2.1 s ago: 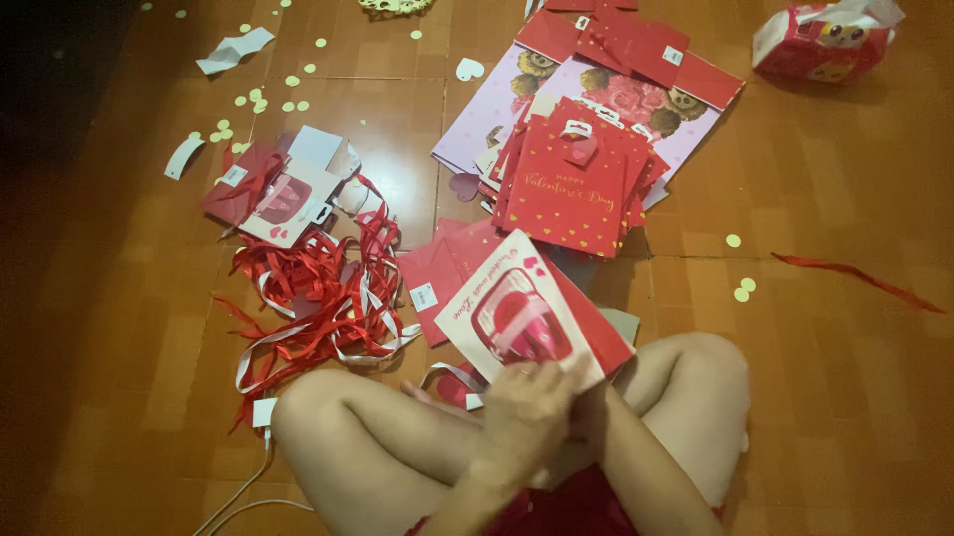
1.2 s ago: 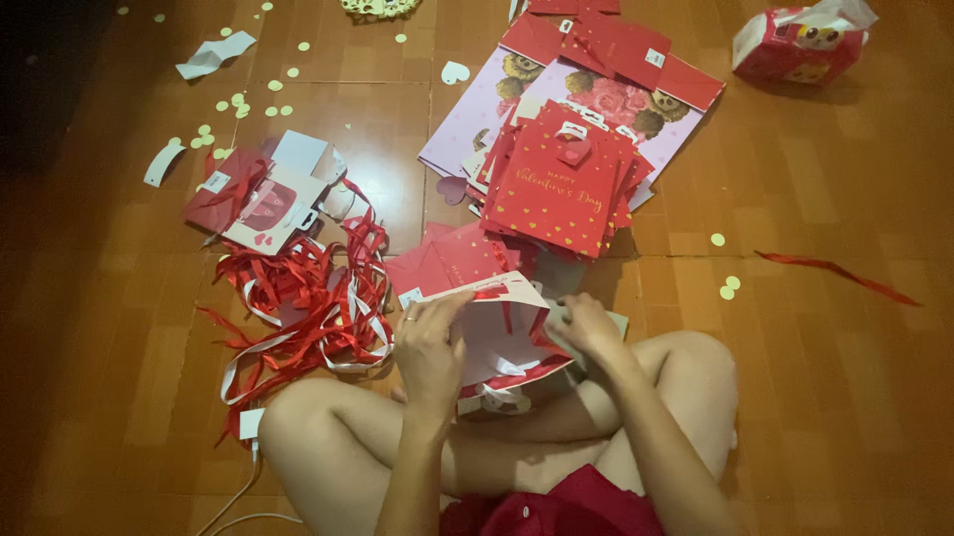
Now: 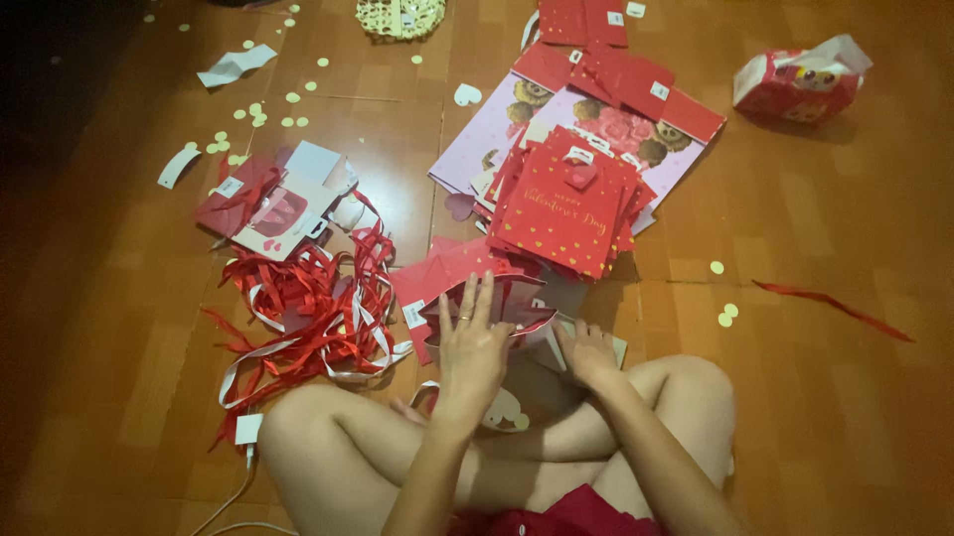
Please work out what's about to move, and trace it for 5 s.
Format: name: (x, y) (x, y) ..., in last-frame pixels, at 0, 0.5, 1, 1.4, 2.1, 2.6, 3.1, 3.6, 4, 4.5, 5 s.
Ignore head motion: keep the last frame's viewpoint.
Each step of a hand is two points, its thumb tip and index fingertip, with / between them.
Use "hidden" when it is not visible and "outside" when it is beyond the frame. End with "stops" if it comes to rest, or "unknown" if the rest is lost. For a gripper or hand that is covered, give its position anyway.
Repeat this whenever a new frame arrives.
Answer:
white "Packed with Love" gift bag: (492, 313) (493, 314) (493, 313) (493, 315) (495, 330) (492, 335) (517, 350) (541, 344) (548, 325) (540, 317) (532, 320)
grey cardboard insert: (581, 345) (576, 343) (572, 340) (587, 325) (556, 259) (492, 299) (502, 342) (528, 335) hidden hidden hidden
left hand: (515, 336)/(509, 332) (505, 333)/(509, 332) (509, 335)/(508, 332) (504, 337)/(506, 331) (505, 354)/(508, 345) (510, 357)/(504, 353) (520, 383)/(512, 372) (495, 339)/(504, 319) (493, 318)/(502, 294) (482, 346)/(487, 313) (472, 341)/(477, 316)
right hand: (567, 371)/(557, 322) (579, 353)/(572, 305) (588, 366)/(573, 313) (614, 352)/(604, 296) (578, 276)/(576, 275) (556, 305)/(542, 286) (578, 333)/(568, 321) (563, 372)/(564, 370) (559, 334)/(560, 334) (523, 305)/(522, 299) (511, 306)/(510, 293)

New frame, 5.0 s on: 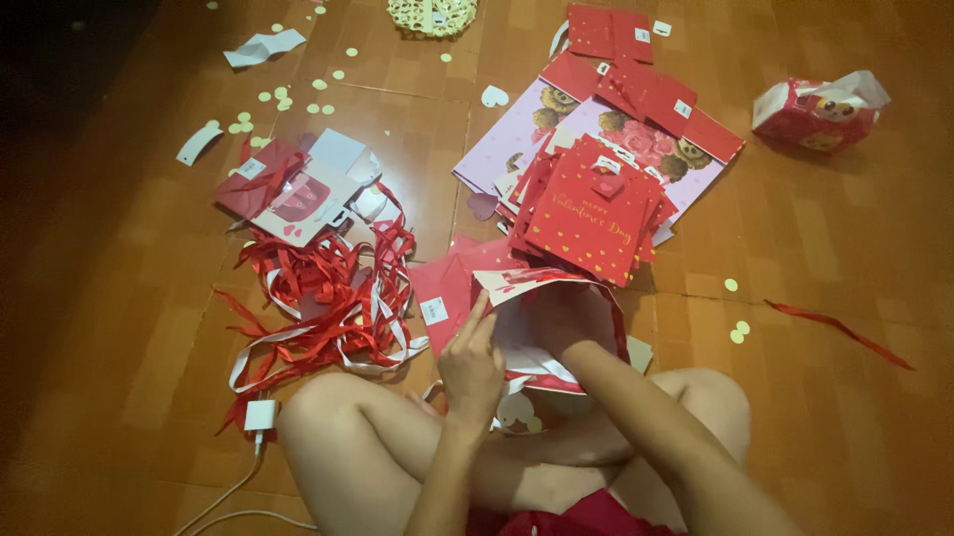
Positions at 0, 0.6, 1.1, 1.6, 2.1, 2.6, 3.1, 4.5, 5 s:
white "Packed with Love" gift bag: (546, 325) (551, 325) (551, 313) (528, 315) (522, 329) (526, 337) (515, 303) (522, 255) (507, 279)
left hand: (487, 340)/(494, 316) (484, 337)/(490, 314) (497, 310)/(491, 284) (497, 348)/(464, 274) (492, 346)/(485, 300) (488, 346)/(472, 304) (492, 318)/(468, 298) (476, 303)/(514, 303) (408, 304)/(472, 285)
right hand: (523, 309)/(521, 297) (504, 318)/(499, 299) (617, 387)/(638, 306) (568, 339)/(564, 287) (565, 313)/(549, 308) (552, 339)/(552, 314) (535, 321)/(556, 305) (533, 331)/(521, 315) (469, 343)/(496, 287)

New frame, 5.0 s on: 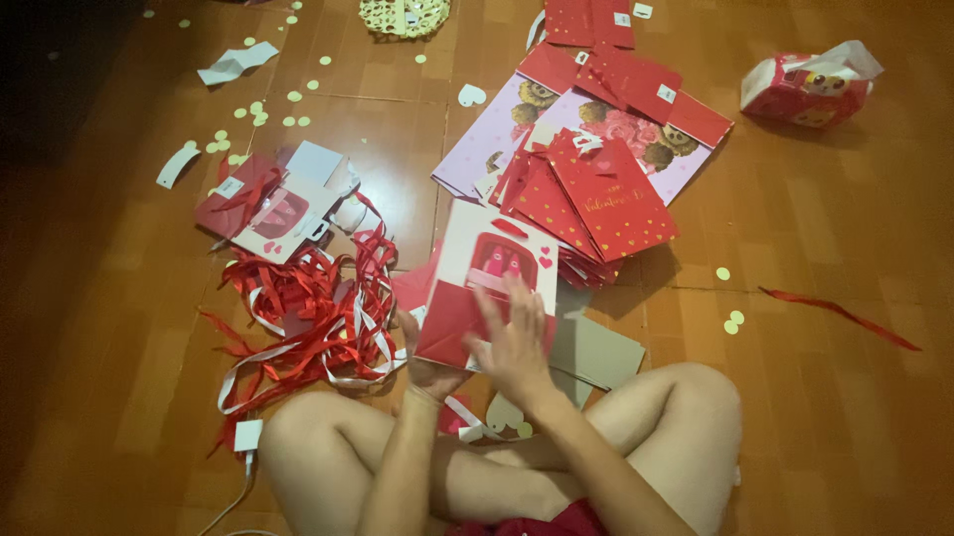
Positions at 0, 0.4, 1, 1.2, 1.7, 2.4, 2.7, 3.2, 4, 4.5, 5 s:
white "Packed with Love" gift bag: (492, 283) (493, 260) (589, 209) stops
red Valentine's gift bag with gold hearts: (416, 295) (416, 295) (416, 295) (416, 295) (416, 295) (455, 319) (459, 322) (474, 316) (521, 389) (554, 390) (546, 391)
left hand: (396, 313)/(459, 290) (454, 328)/(495, 288) (519, 326)/(516, 309) (514, 336)/(504, 313) (524, 370)/(515, 333) (502, 344)/(497, 320) (503, 333)/(493, 313) (498, 335)/(481, 307) (501, 388)/(518, 356) (557, 411)/(552, 382) (527, 344)/(517, 330)
right hand: (457, 349)/(480, 292) (542, 338)/(551, 310) (621, 256)/(658, 247) (603, 246)/(627, 230) (517, 301)/(534, 269) (502, 328)/(509, 309) (507, 330)/(506, 319) (505, 373)/(502, 362) (527, 442)/(518, 393) (526, 342)/(502, 337) (527, 332)/(499, 330)

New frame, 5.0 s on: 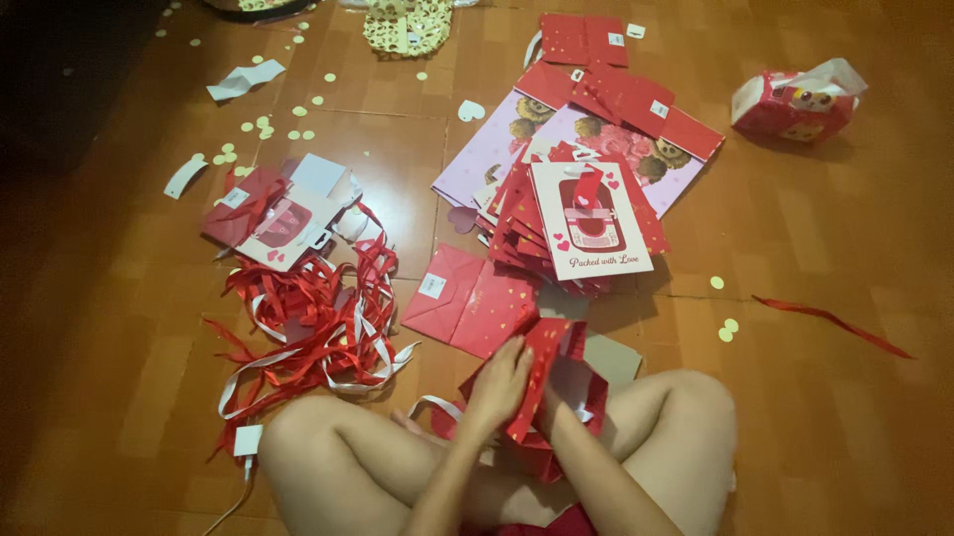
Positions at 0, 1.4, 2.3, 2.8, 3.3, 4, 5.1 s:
red Valentine's gift bag with gold hearts: (540, 390) (502, 356) (503, 369) (498, 328) (502, 318) (515, 323) (533, 308)
grey cardboard insert: (611, 359) (611, 359) (611, 359) (560, 353) (581, 336) (521, 279) hidden
left hand: (525, 353)/(515, 339) (460, 353)/(469, 317) (464, 342)/(471, 324) (526, 320)/(506, 272) (512, 331)/(491, 294) (526, 338)/(502, 283) (491, 363)/(481, 301)
right hand: (526, 341)/(498, 339) (579, 317)/(584, 306) (573, 369)/(574, 317) (572, 381)/(566, 322) (609, 354)/(613, 301) (570, 267)/(573, 248) (499, 312)/(501, 303)

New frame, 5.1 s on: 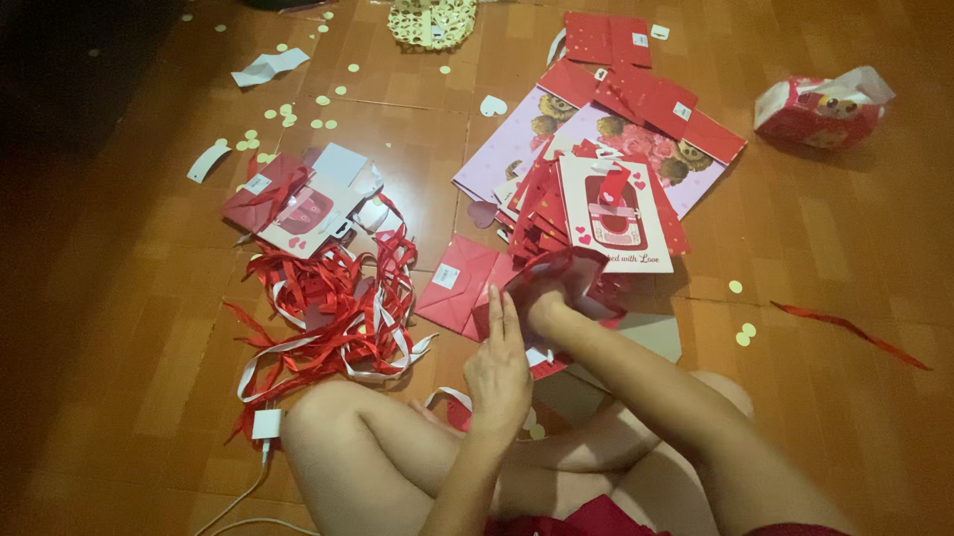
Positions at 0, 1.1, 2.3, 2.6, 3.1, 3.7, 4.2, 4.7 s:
red Valentine's gift bag with gold hearts: (549, 305) (571, 348) (529, 319) (519, 328) (531, 303) (594, 204) stops
left hand: (507, 357)/(500, 296) (522, 394)/(527, 330) (504, 350)/(493, 307) (495, 345)/(488, 324) (488, 329)/(487, 312) (507, 341)/(501, 322) (528, 366)/(498, 323) (519, 350)/(502, 320)
right hand: (512, 309)/(514, 299) (511, 349)/(495, 336) (551, 339)/(558, 312) (555, 338)/(554, 327) (570, 324)/(591, 292) (594, 238)/(625, 200) (554, 298)/(555, 272) (538, 346)/(530, 326)

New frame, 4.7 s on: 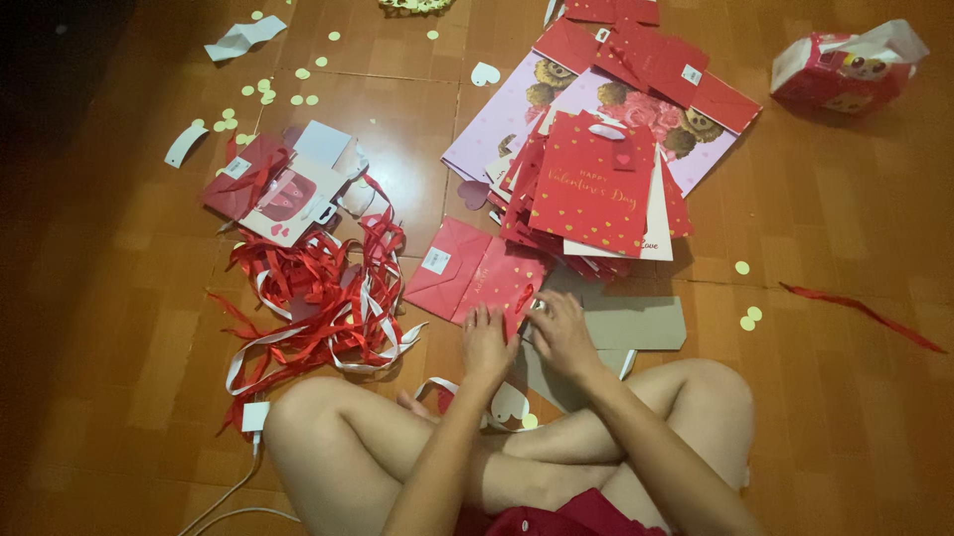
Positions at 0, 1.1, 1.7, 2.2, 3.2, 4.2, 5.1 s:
red Valentine's gift bag with gold hearts and white hang tab: (475, 280) (470, 292) (469, 288) (546, 364) (564, 347) (529, 350) (539, 333)
left hand: (517, 332)/(498, 302) (526, 330)/(500, 295) (509, 308)/(497, 303) (552, 378)/(542, 374) (484, 302)/(477, 286) (519, 364)/(515, 330) (474, 314)/(476, 267)
right hand: (535, 330)/(526, 309) (529, 321)/(530, 293) (534, 317)/(530, 295) (536, 302)/(523, 290) (557, 304)/(539, 295) (538, 305)/(512, 300) (619, 345)/(601, 295)

